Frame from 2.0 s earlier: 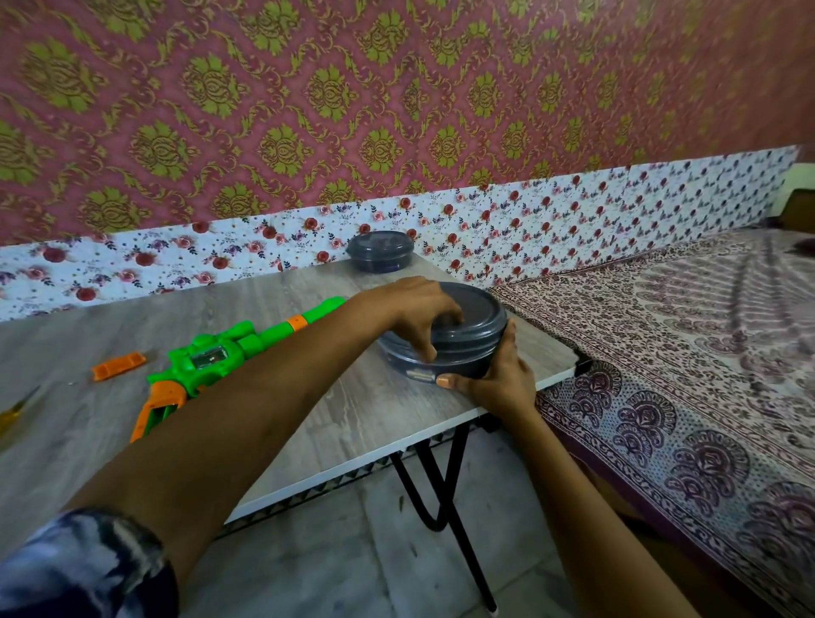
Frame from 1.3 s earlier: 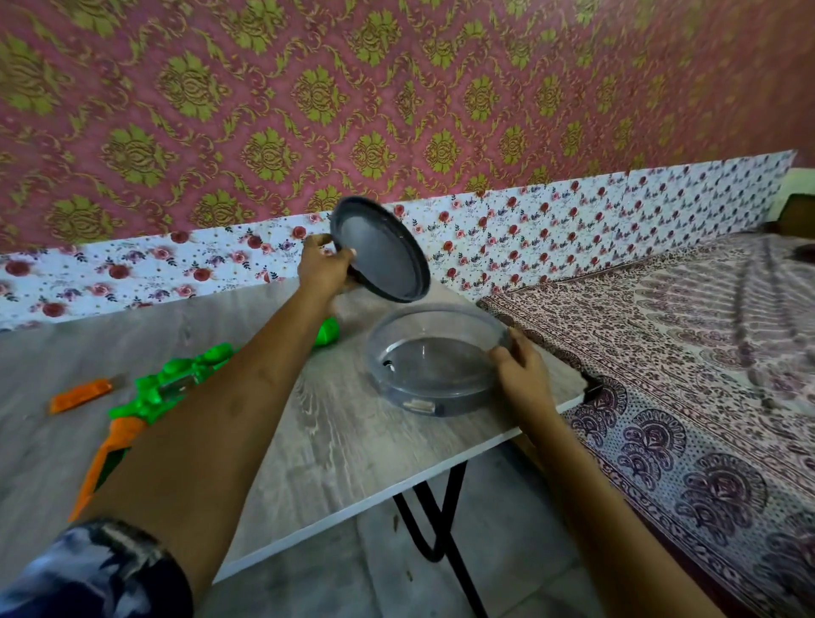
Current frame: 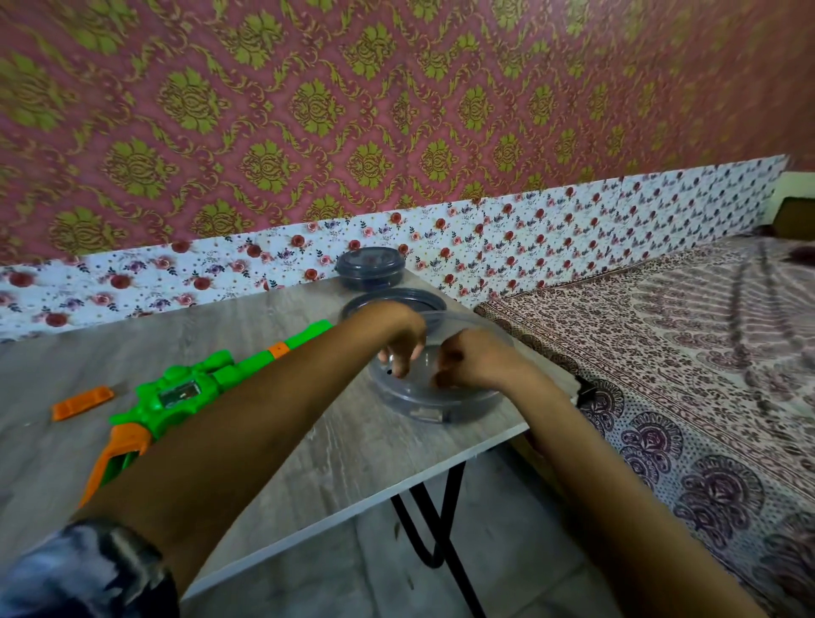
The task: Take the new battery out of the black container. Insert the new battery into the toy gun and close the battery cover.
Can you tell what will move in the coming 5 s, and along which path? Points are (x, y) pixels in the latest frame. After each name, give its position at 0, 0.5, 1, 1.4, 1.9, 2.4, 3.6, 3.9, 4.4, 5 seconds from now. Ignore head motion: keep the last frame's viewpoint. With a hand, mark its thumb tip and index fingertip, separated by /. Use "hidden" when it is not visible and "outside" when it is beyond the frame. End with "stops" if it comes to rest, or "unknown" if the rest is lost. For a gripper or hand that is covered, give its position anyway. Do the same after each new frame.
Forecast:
green and orange toy gun: (182, 395) (182, 395) (182, 395) (182, 395) (182, 395) (182, 395) (182, 395) (164, 398) (165, 376) (92, 330)
AA battery: hidden hidden hidden (421, 311) (251, 379) (210, 375) (187, 378) (193, 378) (189, 369) (154, 361)
AA battery: hidden hidden hidden hidden hidden hidden (212, 380) (216, 380) (214, 375) (185, 354)
AA battery: hidden hidden hidden (366, 311) (215, 382) hidden (225, 385) (230, 387) (228, 384) (203, 362)
left hand: (405, 372)/(412, 355) (393, 376)/(400, 371) (397, 383)/(408, 368) (369, 308)/(366, 301) (213, 360)/(218, 368) (140, 411)/(174, 401) (113, 392)/(106, 410) (152, 404)/(128, 434) (146, 390)/(150, 387) (84, 352)/(90, 344)
right hand: (432, 372)/(438, 367) (428, 384)/(429, 390) (419, 383)/(419, 389) (418, 309)/(416, 312) (203, 400)/(212, 375) (194, 387)/(184, 395) (181, 384)/(181, 389) (187, 385)/(189, 386) (187, 378)/(181, 370) (155, 358)/(153, 347)

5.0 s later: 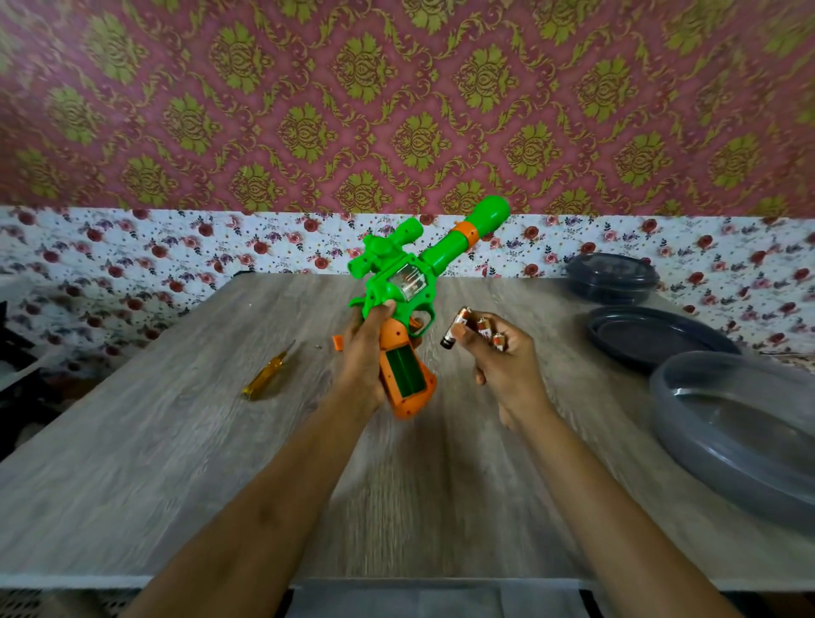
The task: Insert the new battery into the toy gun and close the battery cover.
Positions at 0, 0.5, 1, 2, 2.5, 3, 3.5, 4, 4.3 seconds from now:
green and orange toy gun: (406, 283) (424, 285) (423, 299) (443, 305) (449, 314) (437, 317) (434, 313) stops
AA battery: (455, 327) (454, 324) (421, 355) (428, 369) (432, 376) (433, 371) stops
AA battery: (484, 329) (489, 327) (441, 357) (459, 355) (462, 364) (449, 332) (488, 344) (499, 357) (470, 322)
AA battery: (499, 342) (503, 340) (459, 369) (475, 361) (478, 364) (460, 325) (505, 362) (506, 385) (503, 389)
left hand: (396, 301)/(394, 295) (410, 298)/(419, 301) (409, 307)/(429, 311) (428, 317)/(445, 322) (436, 320)/(453, 329) (423, 323)/(445, 327) (418, 320)/(432, 323) stops
right hand: (457, 325)/(455, 313) (456, 325)/(465, 309) (420, 359)/(426, 340) (425, 364)/(433, 356) (439, 391)/(432, 367) (418, 348)/(438, 330) (489, 332)/(469, 330) (500, 340)/(491, 350) (480, 315)/(485, 302)

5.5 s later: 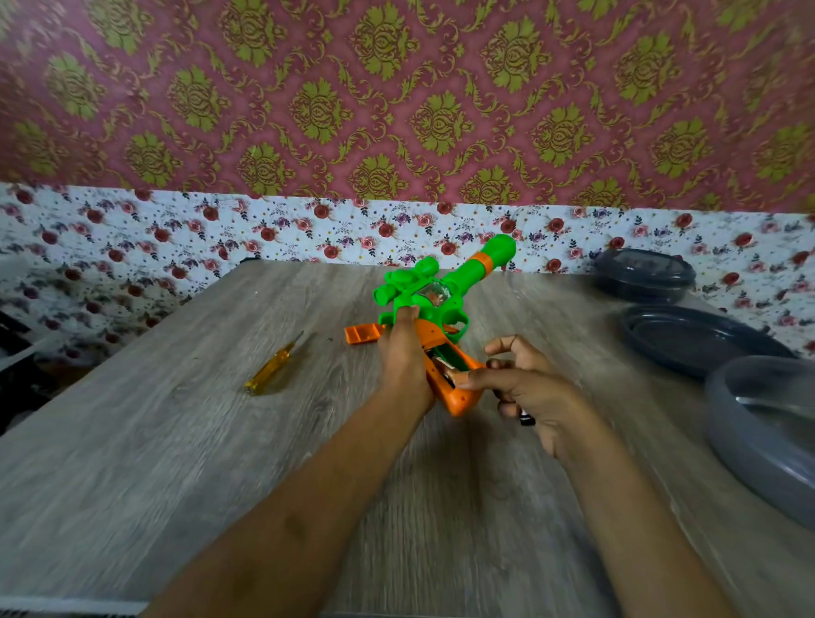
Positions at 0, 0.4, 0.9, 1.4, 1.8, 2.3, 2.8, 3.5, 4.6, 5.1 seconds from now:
green and orange toy gun: (433, 296) (442, 286) (435, 291) (425, 293) (436, 292) (449, 294) (444, 298) (443, 299) (437, 314) (443, 313)
AA battery: (525, 415) (515, 418) (523, 353) (468, 343) (457, 347) (461, 363) hidden hidden hidden hidden
left hand: (419, 308)/(430, 313) (425, 305)/(427, 308) (418, 305)/(419, 313) (413, 303)/(425, 309) (421, 305)/(438, 308) (433, 305)/(435, 316) (429, 308)/(433, 314) (424, 307)/(425, 311) (421, 320)/(419, 327) (428, 320)/(422, 331)
right hand: (453, 381)/(480, 352) (454, 380)/(476, 362) (521, 342)/(522, 324) (470, 338)/(484, 326) (460, 342)/(469, 335) (453, 347)/(447, 328) (445, 357)/(440, 347) (444, 364)/(436, 343) (435, 383)/(435, 393) (444, 379)/(437, 374)

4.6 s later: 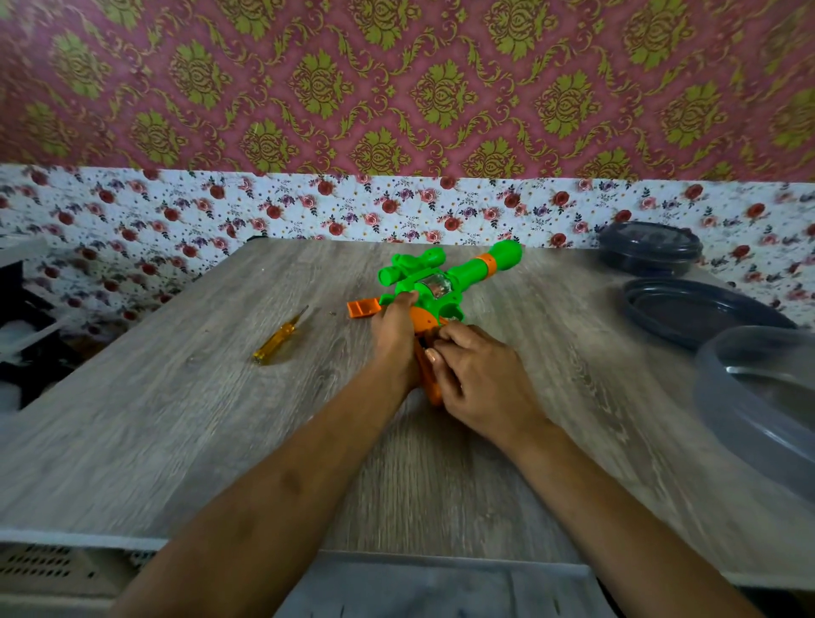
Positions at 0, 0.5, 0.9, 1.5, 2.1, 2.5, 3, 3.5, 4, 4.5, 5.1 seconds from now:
green and orange toy gun: (436, 287) (441, 286) (455, 278) (438, 288) (460, 269) (459, 260) (439, 266) (422, 261) (480, 279) (441, 262) (451, 264)
AA battery: hidden hidden hidden hidden hidden hidden hidden hidden (441, 365) (432, 347) (440, 354)
AA battery: hidden hidden hidden hidden (451, 363) (445, 355) (439, 347) (432, 338) (449, 362) (440, 345) (448, 353)
AA battery: hidden hidden hidden hidden hidden hidden (461, 321) (483, 366) (485, 373) (515, 341) (459, 323)
left hand: (420, 293)/(418, 300) (426, 292)/(420, 303) (436, 286)/(434, 293) (422, 294)/(418, 300) (440, 277)/(442, 280) (442, 271)/(444, 275) (427, 274)/(425, 278) (408, 275)/(406, 280) (452, 286)/(454, 289) (422, 273)/(417, 279) (433, 275)/(432, 279)
right hand: (430, 351)/(431, 361) (438, 347)/(433, 343) (449, 338)/(452, 336) (443, 345)/(449, 361) (447, 333)/(460, 333) (453, 322)/(461, 321) (458, 322)/(461, 320) (455, 366)/(437, 336) (442, 408)/(457, 378) (494, 317)/(474, 319) (448, 330)/(449, 303)

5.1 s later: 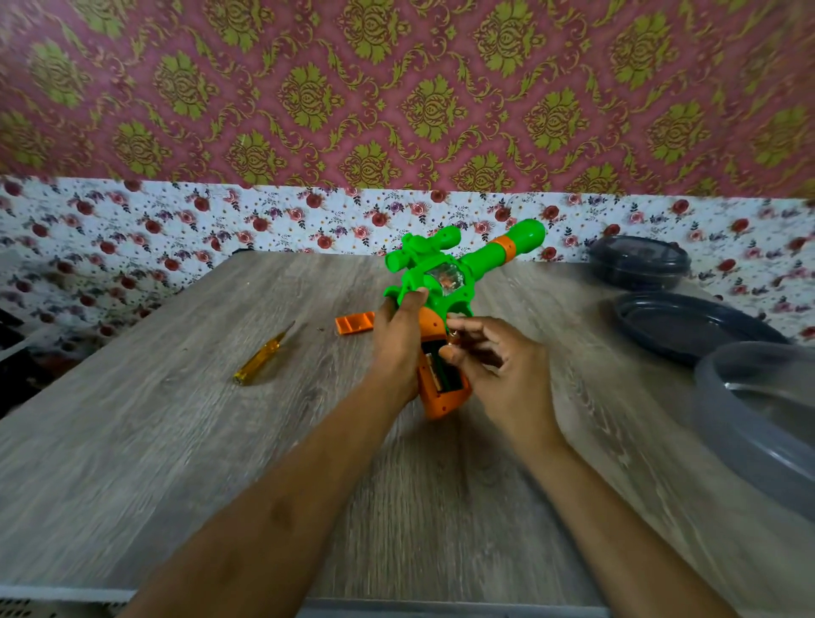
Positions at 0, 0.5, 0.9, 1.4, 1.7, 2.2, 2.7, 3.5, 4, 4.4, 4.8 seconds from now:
green and orange toy gun: (444, 279) (440, 287) (407, 272) (473, 283) (472, 282) (493, 275) (507, 274) (511, 279) (503, 278) (498, 273) (480, 270)
orange battery cover: (355, 322) (355, 322) (355, 322) (355, 322) (355, 322) (375, 318) (407, 303) (449, 361) (455, 369) (460, 368) (466, 374)
AA battery: (433, 373) (437, 376) (440, 379) (444, 382) (441, 383) (454, 374) (460, 370) hidden hidden hidden hidden
AA battery: (442, 372) (446, 374) (449, 376) (453, 378) (450, 382) (463, 370) (468, 365) (465, 363) hidden hidden hidden
AA battery: (453, 342) (435, 347) (420, 352) (461, 372) (459, 378) (471, 366) (477, 361) (475, 361) (472, 365) hidden hidden
left hand: (426, 290)/(424, 295) (424, 298)/(419, 302) (395, 282)/(393, 294) (448, 300)/(452, 301) (444, 297)/(449, 297) (378, 322)/(367, 297) (392, 292)/(395, 283) (428, 350)/(433, 338) (433, 357)/(436, 347) (438, 356)/(436, 347) (449, 363)/(446, 344)
right hand: (441, 349)/(443, 321) (444, 357)/(442, 350) (432, 359)/(426, 359) (465, 326)/(457, 324) (442, 355)/(457, 321) (459, 346)/(462, 321) (471, 339)/(479, 319) (473, 338)/(480, 316) (468, 340)/(473, 318) (470, 340)/(471, 310) (463, 345)/(460, 315)

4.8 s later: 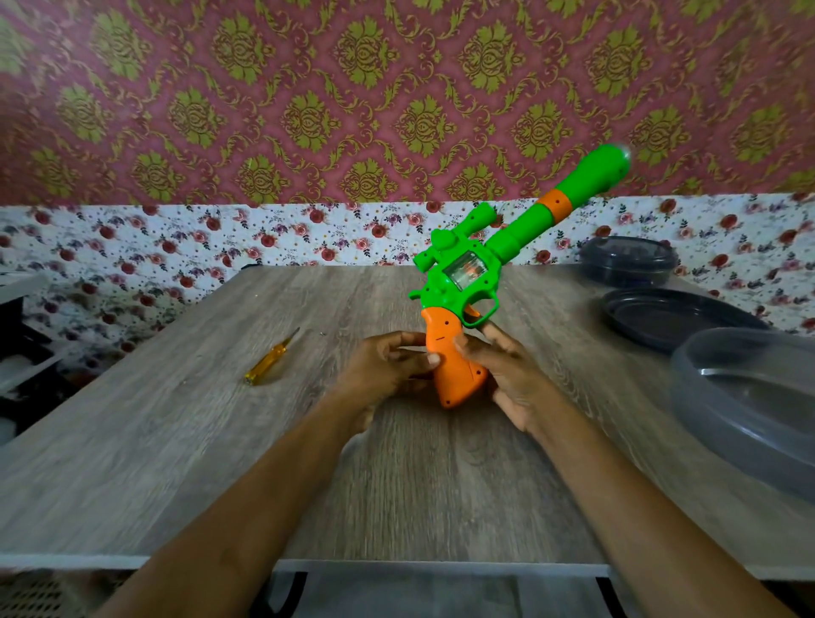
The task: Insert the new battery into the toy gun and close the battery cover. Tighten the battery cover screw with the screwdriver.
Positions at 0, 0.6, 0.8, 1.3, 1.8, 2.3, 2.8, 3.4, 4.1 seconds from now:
green and orange toy gun: (465, 270) (474, 276) (474, 278) (472, 277) (473, 278) (473, 277) (487, 294) (484, 299) (479, 299)
tiny screw: (323, 334) (323, 334) (323, 334) (323, 334) (353, 329) (389, 323) (433, 316) (437, 343) (436, 349)
left hand: (439, 357)/(437, 340) (407, 341)/(410, 334) (325, 310)/(336, 308) (317, 325)/(323, 328) (320, 322)/(323, 324) (329, 333)/(323, 320) (427, 312)/(421, 307) (433, 341)/(428, 327) (431, 348)/(420, 327)
right hand: (452, 340)/(450, 313) (449, 347)/(444, 326) (448, 345)/(445, 328) (446, 344)/(443, 324) (448, 343)/(446, 327) (448, 343)/(445, 326) (450, 335)/(448, 332) (450, 336)/(450, 333) (447, 339)/(448, 339)

